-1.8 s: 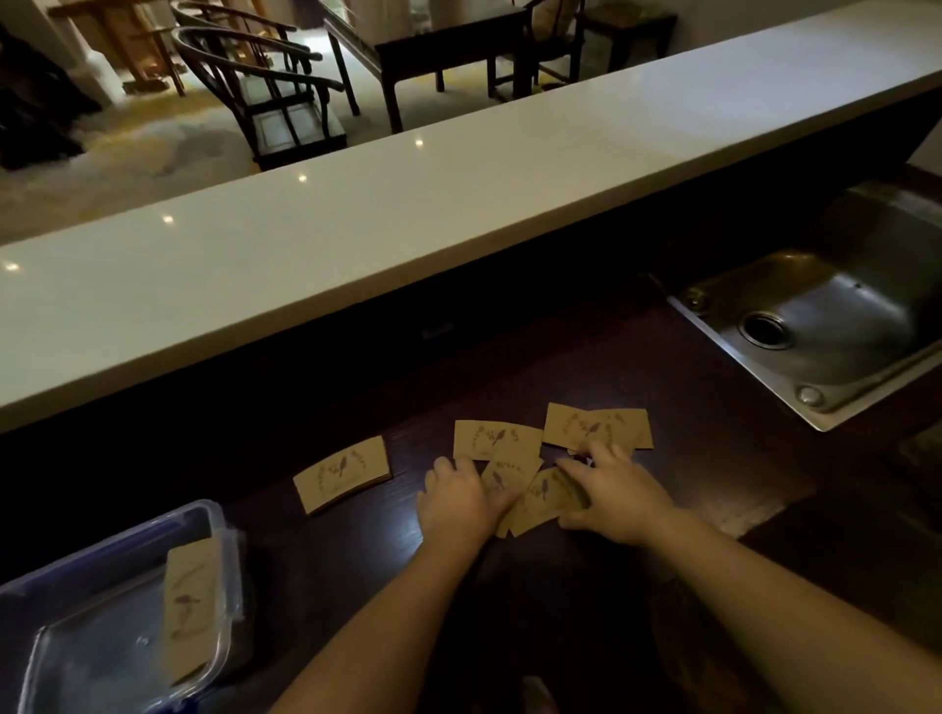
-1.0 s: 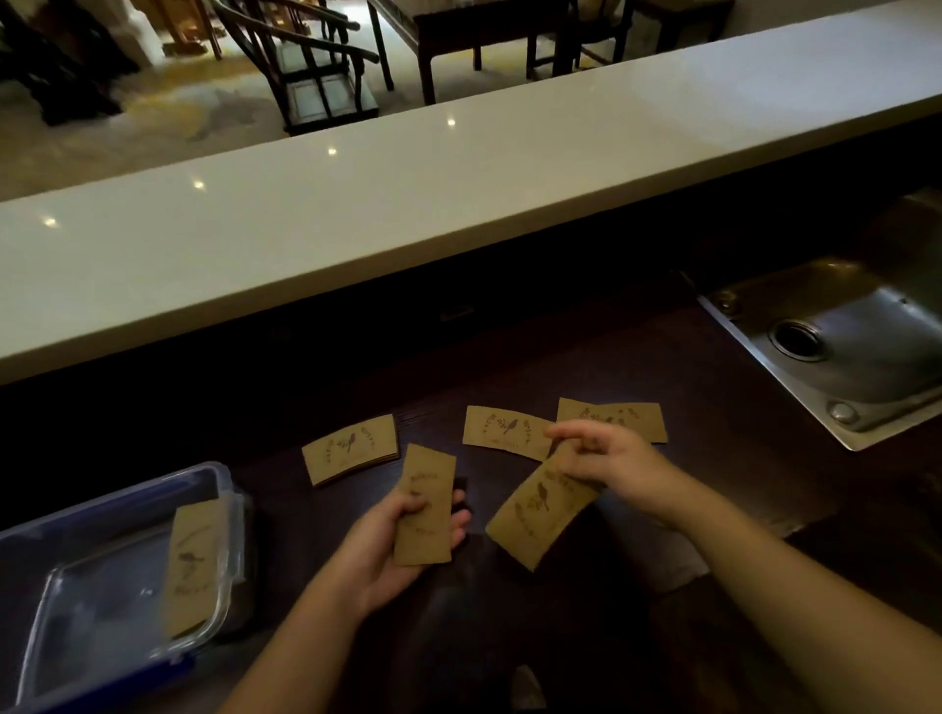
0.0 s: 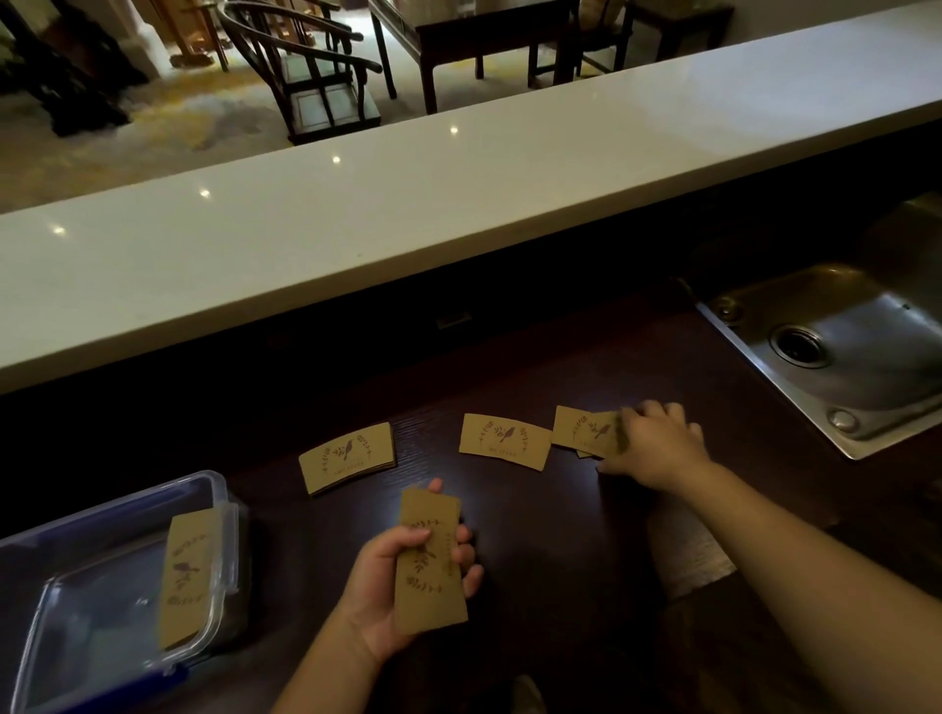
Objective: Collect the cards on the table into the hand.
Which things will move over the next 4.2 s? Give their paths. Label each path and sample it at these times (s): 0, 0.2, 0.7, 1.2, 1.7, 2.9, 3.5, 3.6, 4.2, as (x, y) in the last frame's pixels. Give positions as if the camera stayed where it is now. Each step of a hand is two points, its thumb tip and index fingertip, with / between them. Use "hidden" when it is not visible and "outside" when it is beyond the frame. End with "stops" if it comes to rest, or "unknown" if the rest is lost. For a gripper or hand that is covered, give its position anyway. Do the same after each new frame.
brown printed card: (593, 433) (594, 431) (467, 538) (438, 565) (407, 553) (451, 599) hidden hidden hidden
brown printed card: (505, 439) (505, 439) (505, 439) (497, 439) (488, 435) (436, 536) (437, 519) (434, 513) (457, 568)
brown printed card: (589, 455) (589, 455) (589, 455) (589, 455) (589, 455) (589, 455) (596, 437) (596, 436) (407, 504)
left hand: (441, 540)/(450, 479) (438, 493)/(455, 484) (449, 463)/(526, 495) (435, 483)/(471, 484) (378, 474)/(427, 481) (420, 441)/(494, 483) (413, 445)/(442, 447) (404, 437)/(442, 448) (419, 430)/(488, 464)
right hand: (593, 462)/(618, 412) (602, 458)/(620, 416) (503, 513)/(446, 462) (510, 438)/(501, 397) (495, 466)/(510, 410) (474, 527)/(418, 453) (614, 469)/(617, 397) (615, 467)/(615, 407) (475, 514)/(422, 453)

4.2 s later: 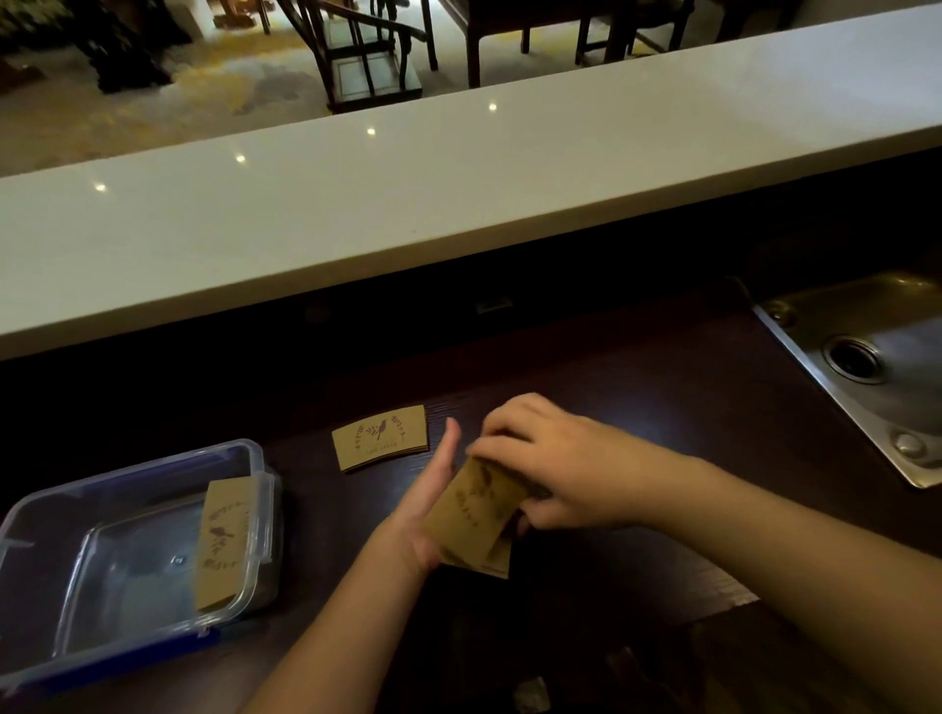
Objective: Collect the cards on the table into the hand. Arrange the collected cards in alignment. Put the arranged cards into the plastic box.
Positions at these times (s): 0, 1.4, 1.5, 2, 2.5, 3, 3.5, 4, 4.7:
brown printed card: (480, 508) (368, 417) (367, 416) (375, 439) (393, 450) (420, 471) (393, 464) (419, 482) (192, 572)
left hand: (461, 418)/(530, 459) (369, 451)/(352, 404) (372, 457)/(351, 405) (377, 480)/(365, 422) (373, 470)/(378, 424) (415, 505)/(392, 450) (390, 477)/(337, 414) (406, 501)/(398, 454) (216, 582)/(213, 550)
right hand: (517, 510)/(467, 443) (391, 418)/(400, 398) (386, 417)/(398, 397) (397, 451)/(407, 432) (423, 473)/(413, 413) (454, 492)/(449, 423) (429, 494)/(426, 447) (431, 509)/(432, 467) (257, 510)/(231, 446)

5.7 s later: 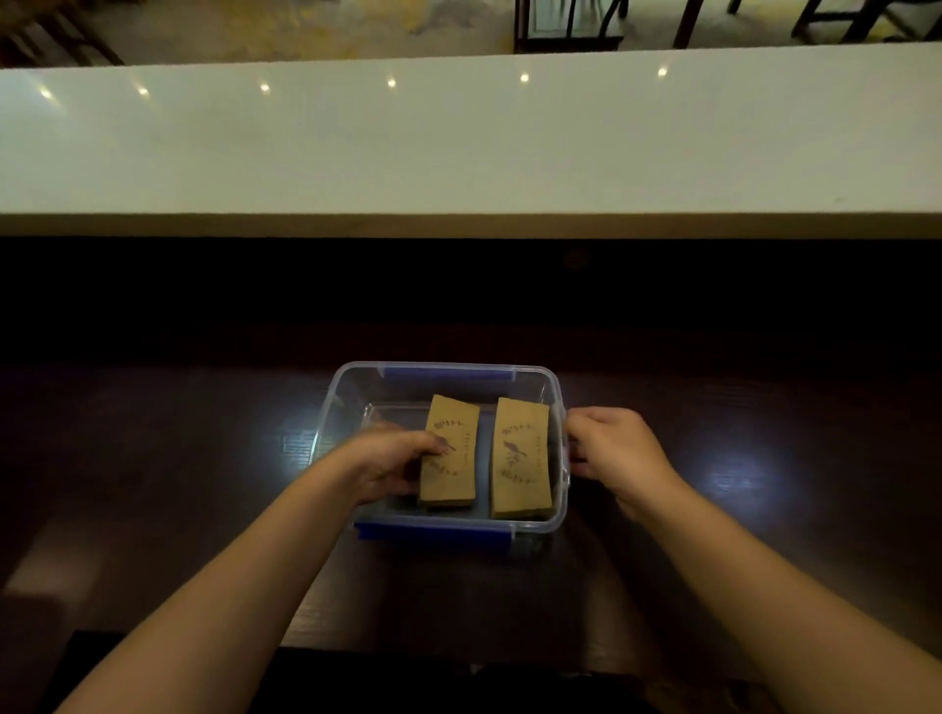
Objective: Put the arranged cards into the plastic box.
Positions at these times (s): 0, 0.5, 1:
left hand: (443, 448)/(443, 443) (461, 448)/(456, 445) (463, 453)/(457, 436)

